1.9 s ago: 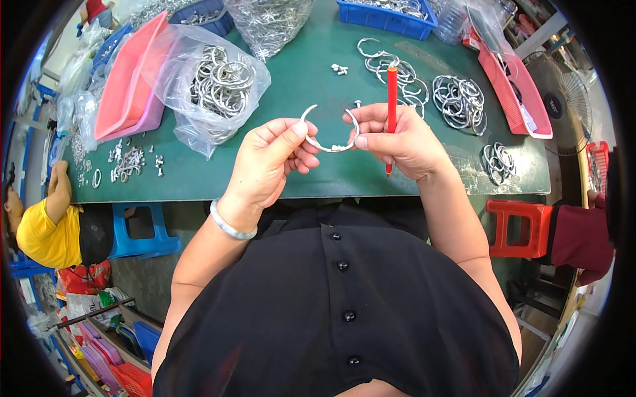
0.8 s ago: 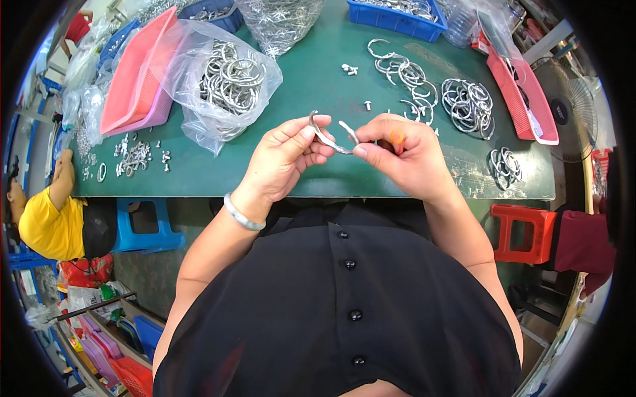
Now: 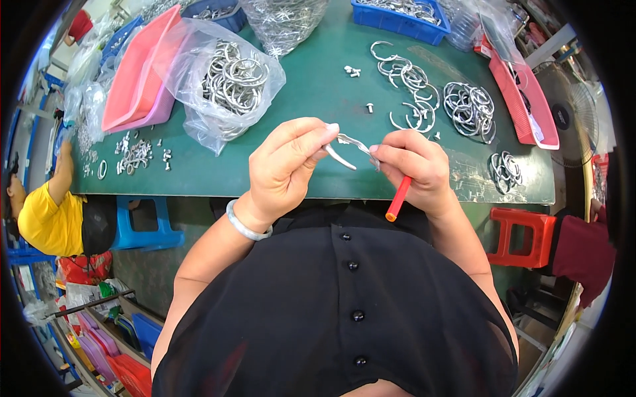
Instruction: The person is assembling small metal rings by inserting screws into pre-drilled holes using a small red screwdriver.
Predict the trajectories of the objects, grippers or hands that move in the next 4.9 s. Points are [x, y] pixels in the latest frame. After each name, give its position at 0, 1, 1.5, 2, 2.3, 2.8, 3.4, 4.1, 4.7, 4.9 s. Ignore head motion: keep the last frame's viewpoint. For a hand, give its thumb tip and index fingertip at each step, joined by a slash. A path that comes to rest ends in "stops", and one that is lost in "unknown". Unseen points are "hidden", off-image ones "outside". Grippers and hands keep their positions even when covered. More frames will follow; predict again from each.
red pencil-like tool: [400, 194] [416, 141] [413, 146] [429, 143] [447, 108] [409, 50] [401, 40] [444, 37] [354, 129] [417, 87]
open silver ring: [350, 150] [351, 137] [312, 132] [296, 131] [227, 88] hidden hidden hidden hidden hidden
open silver ring: [384, 51] [384, 51] [384, 51] [384, 51] [384, 51] [384, 51] [384, 51] [418, 49] [361, 156] [342, 123]
left hand: [326, 149]/[336, 128] [321, 125]/[332, 131] [325, 127]/[335, 135] [319, 125]/[332, 134] [227, 64]/[239, 62] [212, 65]/[202, 55] [267, 121]/[266, 111] [302, 156]/[305, 145] [344, 133]/[348, 136] [320, 120]/[328, 122]
right hand: [378, 161]/[375, 151] [381, 150]/[377, 151] [378, 152]/[373, 149] [400, 143]/[396, 139] [438, 115]/[440, 112] [409, 63]/[415, 63] [407, 57]/[411, 55] [431, 54]/[435, 52] [368, 121]/[361, 109] [388, 98]/[383, 92]

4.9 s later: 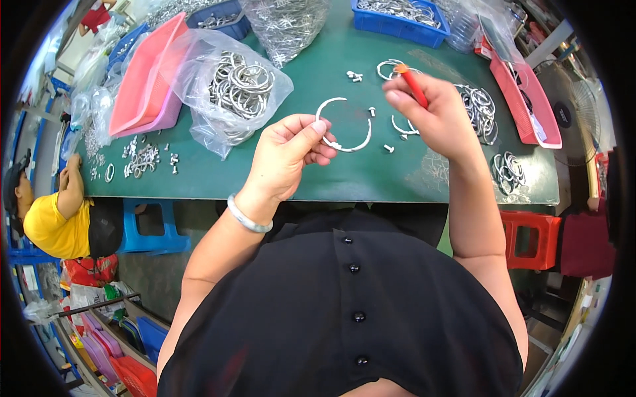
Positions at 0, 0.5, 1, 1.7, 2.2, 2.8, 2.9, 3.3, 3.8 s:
red pencil-like tool: [415, 89] [399, 126] [401, 132] [389, 185] [399, 174] [381, 193] [385, 189] [393, 124] [386, 77]
open silver ring: [344, 126] [340, 122] [341, 132] [334, 145] [352, 153] [313, 141] [306, 140] [283, 134] hidden
left hand: [322, 124]/[330, 126] [313, 124]/[325, 126] [311, 131]/[329, 133] [314, 136]/[330, 132] [326, 146]/[334, 134] [318, 124]/[330, 129] [315, 122]/[330, 131] [292, 111]/[307, 120] [207, 72]/[193, 61]
right hand: [387, 101]/[382, 95] [370, 129]/[365, 135] [365, 138]/[368, 145] [361, 170]/[367, 162] [374, 162]/[373, 152] [360, 170]/[362, 161] [362, 170]/[365, 160] [393, 121]/[391, 113] [389, 82]/[389, 78]

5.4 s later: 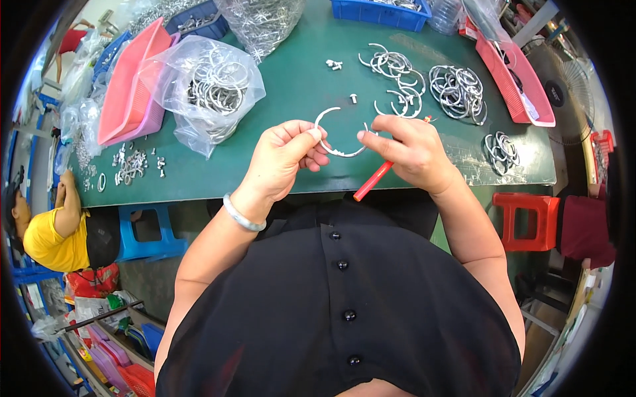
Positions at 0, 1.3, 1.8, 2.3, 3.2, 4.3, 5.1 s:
red pencil-like tool: [385, 169] [406, 178] [407, 178] [409, 175] [386, 195] [408, 171] [469, 73]
open silver ring: [341, 134] hidden [340, 159] [340, 159] [331, 147] [357, 148] hidden
right hand: [381, 149]/[368, 139] [376, 174]/[382, 173] [378, 174]/[383, 175] [380, 170]/[386, 173] [354, 168]/[361, 159] [383, 149]/[382, 137] [466, 83]/[470, 75]

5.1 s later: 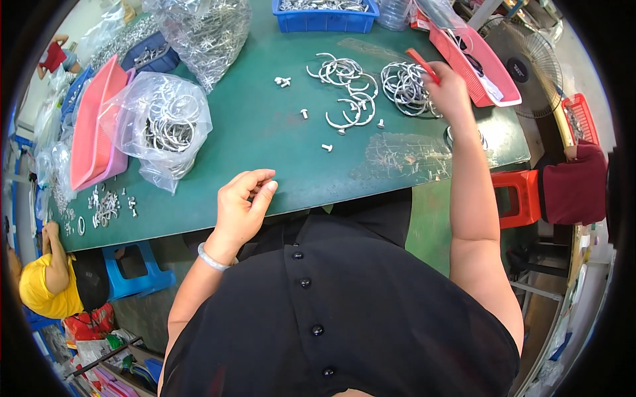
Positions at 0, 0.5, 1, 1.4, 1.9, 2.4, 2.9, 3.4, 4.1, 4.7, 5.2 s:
red pencil-like tool: [425, 67] [343, 133] [308, 191] [351, 120] [348, 123] [345, 125] [359, 123] [371, 141] [339, 117] [346, 114] [350, 117]
open silver ring: [342, 116] [342, 112] [285, 136] [281, 153] [277, 154] [275, 153] [282, 155] [268, 160] [266, 159] [271, 145] [274, 143]
left hand: [274, 183]/[273, 173] [277, 186]/[277, 176] [278, 151]/[289, 148] [257, 153]/[272, 159] [252, 152]/[269, 153] [249, 148]/[266, 151] [267, 167]/[271, 153] [247, 157]/[257, 141] [259, 156]/[278, 154] [251, 150]/[269, 152] [250, 147]/[272, 144]
right hand: [423, 78]/[427, 69] [360, 128]/[357, 125] [314, 157]/[307, 149] [320, 130]/[313, 136] [315, 132]/[311, 140] [313, 134]/[310, 143] [319, 138]/[310, 132] [315, 155]/[309, 149] [285, 146]/[291, 153] [309, 118]/[311, 132] [310, 122]/[314, 137]

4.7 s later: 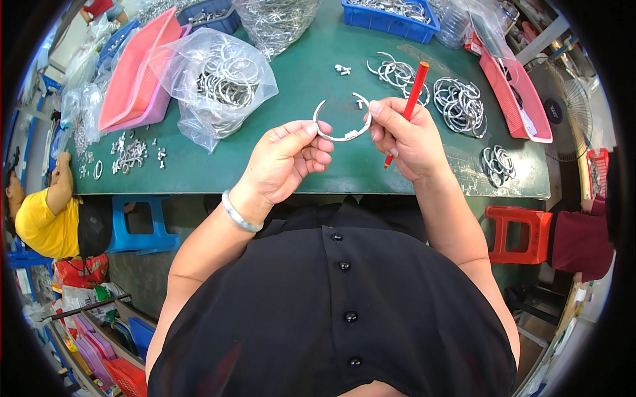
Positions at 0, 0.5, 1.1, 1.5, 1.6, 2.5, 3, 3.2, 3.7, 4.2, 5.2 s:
red pencil-like tool: [408, 110] [411, 114] [414, 133] [421, 134] [425, 134] [434, 82] [401, 50] [390, 52] [387, 39] [361, 70] [383, 123]
open silver ring: [342, 119] [344, 118] [296, 138] [305, 145] [302, 137] hidden hidden hidden hidden hidden hidden
open silver ring: hidden hidden hidden hidden hidden hidden hidden hidden [389, 62] [349, 117] [329, 127]
left hand: [310, 123]/[326, 129] [309, 120]/[331, 122] [315, 121]/[326, 128] [316, 120]/[327, 126] [302, 109]/[313, 111] [216, 52]/[233, 33] outside outside [322, 83]/[324, 71] [327, 114]/[338, 120] [290, 118]/[315, 125]
right hand: [374, 106]/[372, 120] [374, 109]/[373, 125] [371, 132]/[367, 136] [381, 133]/[380, 138] [390, 134]/[388, 138] [423, 89]/[426, 95] [410, 67]/[408, 63] [408, 68]/[406, 61] [400, 48]/[400, 43] [360, 88]/[359, 79] [357, 127]/[360, 139]

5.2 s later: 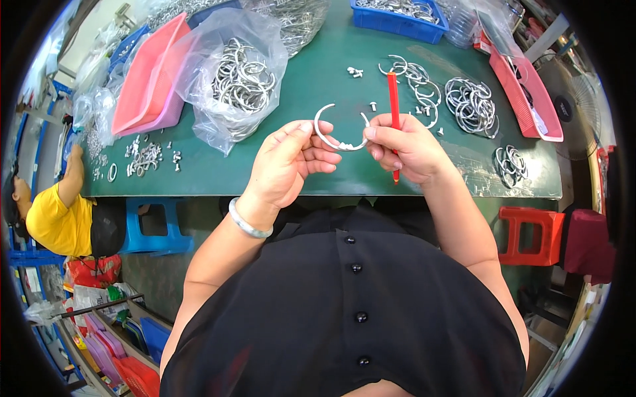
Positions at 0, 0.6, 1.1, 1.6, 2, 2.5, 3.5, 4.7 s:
red pencil-like tool: [396, 124] [391, 124] [394, 127] [367, 193] [355, 212] [326, 231] [382, 129] [416, 149]
open silver ring: [342, 129] [337, 133] [338, 135] [333, 143] [328, 148] [321, 155] [354, 163] [370, 165]
left hand: [304, 121]/[329, 128] [309, 130]/[322, 137] [310, 133]/[323, 139] [316, 139]/[329, 130] [318, 141]/[335, 133] [324, 145]/[343, 148] [358, 163]/[361, 177] [362, 171]/[366, 185]
right hand: [370, 129]/[373, 141] [368, 130]/[366, 141] [367, 136]/[367, 146] [362, 162]/[363, 154] [359, 171]/[353, 157] [341, 189]/[340, 175] [365, 146]/[368, 150] [379, 167]/[386, 171]

